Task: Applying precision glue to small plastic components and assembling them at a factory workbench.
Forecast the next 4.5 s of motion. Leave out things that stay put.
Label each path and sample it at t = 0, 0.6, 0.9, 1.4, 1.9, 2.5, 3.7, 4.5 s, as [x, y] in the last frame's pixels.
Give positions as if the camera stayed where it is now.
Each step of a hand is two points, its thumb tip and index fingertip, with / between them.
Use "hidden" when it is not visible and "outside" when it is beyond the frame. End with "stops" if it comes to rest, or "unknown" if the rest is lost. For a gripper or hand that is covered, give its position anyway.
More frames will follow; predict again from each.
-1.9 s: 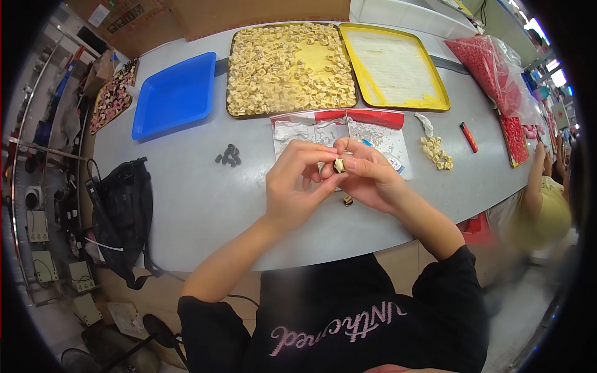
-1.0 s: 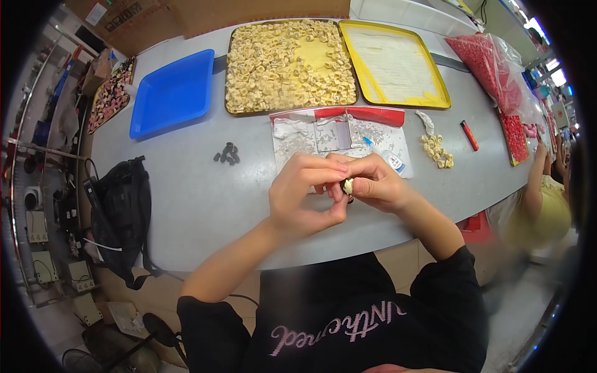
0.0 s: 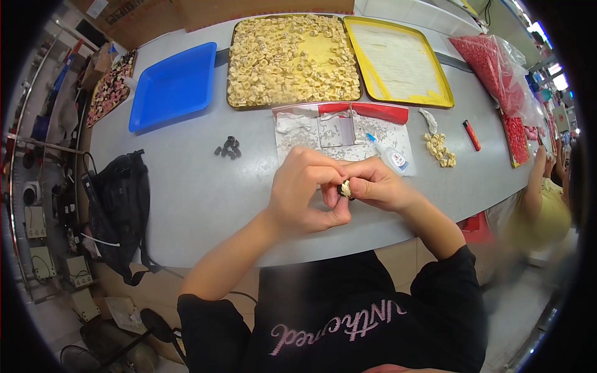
cream and black plastic doll head: [344, 189] [344, 181] [332, 158] [344, 175] [343, 174] [346, 174] [347, 198] [351, 201]
white glue bottle with blue tip: [394, 158] [394, 158] hidden hidden hidden hidden [390, 157] [397, 144]
left hand: [336, 188]/[339, 179] [341, 186]/[338, 169] [325, 166]/[327, 151] [337, 182]/[345, 165] [335, 182]/[344, 165] [337, 178]/[339, 165] [335, 203]/[342, 193] [340, 206]/[345, 195]
right hand: [350, 185]/[333, 203] [346, 181]/[329, 195] [341, 171]/[345, 139] [340, 181]/[340, 166] [340, 180]/[339, 167] [351, 173]/[344, 148] [388, 158]/[405, 143] [394, 156]/[402, 135]

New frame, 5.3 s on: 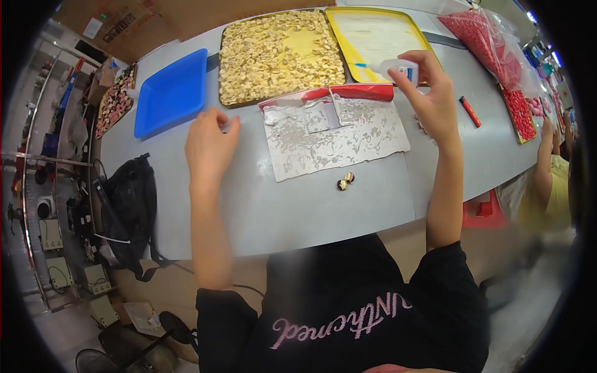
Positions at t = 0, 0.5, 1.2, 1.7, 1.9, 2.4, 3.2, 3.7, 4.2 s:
white glue bottle with blue tip: [398, 72] [418, 58] [406, 50] [410, 51] [410, 52] [403, 50] [389, 62] [373, 71] [387, 68]
left hand: [229, 120]/[219, 122] [268, 120]/[258, 120] unknown
right hand: [393, 73]/[402, 60] [417, 57]/[425, 51] [410, 48]/[413, 46] [414, 49]/[414, 46] [415, 50]/[416, 47] [408, 49]/[410, 47] [394, 61]/[392, 54] [378, 71]/[377, 63] [390, 61]/[388, 61]

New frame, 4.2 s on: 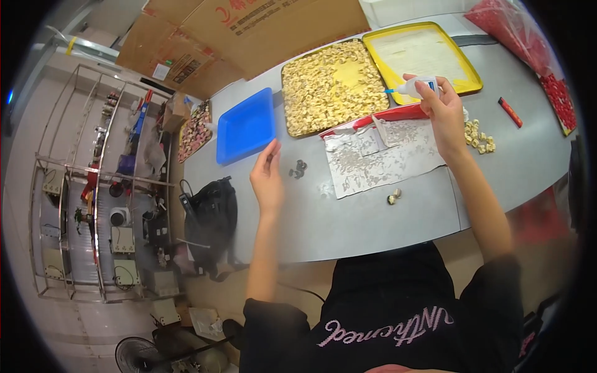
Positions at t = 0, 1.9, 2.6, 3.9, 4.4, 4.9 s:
white glue bottle with blue tip: [420, 88] [413, 131] [407, 137] stops
left hand: [276, 153]/[275, 141] [369, 174]/[373, 165] [370, 186]/[379, 181] stops
right hand: [419, 82]/[420, 80] [394, 130]/[399, 132] [386, 135]/[392, 139] [382, 138]/[389, 143] stops

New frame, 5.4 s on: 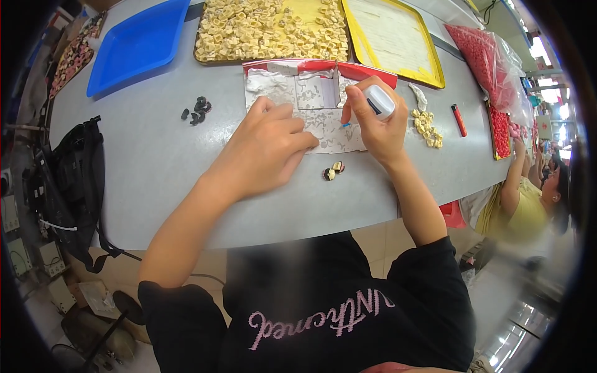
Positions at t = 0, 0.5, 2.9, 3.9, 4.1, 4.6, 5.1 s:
white glue bottle with blue tip: [376, 103] [376, 102] [380, 97] [378, 97] [379, 98] [385, 97] [413, 87]
right hand: [344, 91]/[351, 102] [342, 93]/[350, 104] [348, 83]/[354, 98] [345, 87]/[351, 100] [346, 86]/[352, 99] [349, 85]/[355, 98] [415, 60]/[399, 77]

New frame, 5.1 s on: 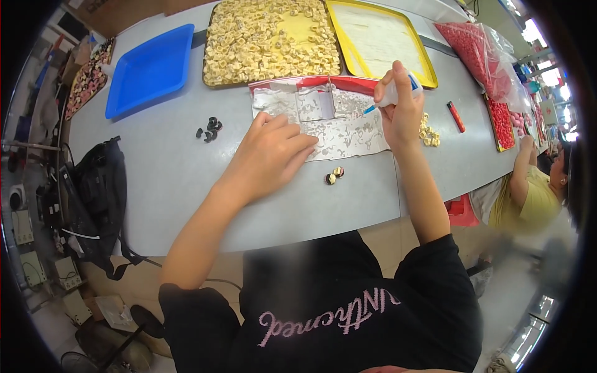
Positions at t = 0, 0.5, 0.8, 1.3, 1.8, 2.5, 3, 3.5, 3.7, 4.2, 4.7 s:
white glue bottle with blue tip: [399, 90] [372, 89] [374, 86] [392, 80] [393, 79] [417, 79] [402, 84] [384, 90] [387, 90] [372, 88] [366, 87]
left hand: [304, 152]/[311, 145] [302, 147]/[305, 140] [301, 146]/[307, 140] [300, 146]/[305, 141] [300, 145]/[307, 139] [302, 147]/[308, 140] [299, 135]/[312, 120] [303, 140]/[305, 131] [303, 144]/[308, 137] stops
right hand: [398, 64]/[386, 82] [353, 78]/[358, 95] [359, 76]/[364, 90] [371, 69]/[373, 83] [376, 63]/[379, 80] [409, 58]/[400, 73] unknown

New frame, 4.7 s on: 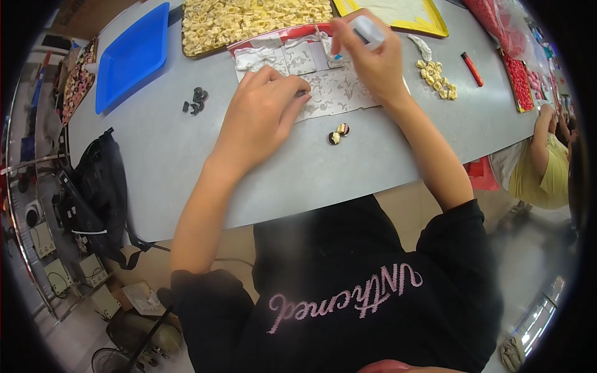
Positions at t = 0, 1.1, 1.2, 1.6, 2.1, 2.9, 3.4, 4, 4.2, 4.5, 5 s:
white glue bottle with blue tip: [364, 34] [370, 32] [376, 30] [368, 42] [372, 44] [421, 28] [423, 29] [383, 37] stops
small curved black plastic piece: [300, 93] [300, 96] [299, 95] [300, 94] [300, 95] [304, 87] [309, 91] [316, 102] [318, 102] [317, 98] [328, 93]
left hand: [302, 101]/[303, 94] [304, 102]/[302, 96] [304, 102]/[301, 96] [304, 101]/[301, 95] [303, 102]/[300, 96] [305, 95]/[308, 85] [306, 98]/[317, 81] [316, 108]/[324, 94] [317, 108]/[326, 94] [319, 106]/[324, 93] [315, 105]/[327, 87]
right hand: [334, 24]/[335, 33] [345, 18]/[350, 33] [349, 15]/[354, 31] [335, 37]/[341, 50] [336, 32]/[345, 46] [439, 8]/[430, 14] [433, 10]/[426, 15] [404, 2]/[386, 18] [413, 4]/[394, 20] [404, 4]/[383, 25] [413, 5]/[393, 25]

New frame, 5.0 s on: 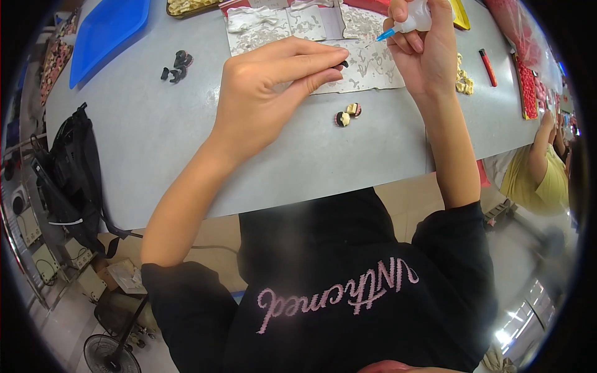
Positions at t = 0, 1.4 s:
white glue bottle with blue tip: [418, 16] [392, 30]
small curved black plastic piece: [343, 63] [336, 79]
left hand: [326, 76]/[343, 57] [335, 95]/[328, 46]
right hand: outside/[432, 2] outside/[370, 14]

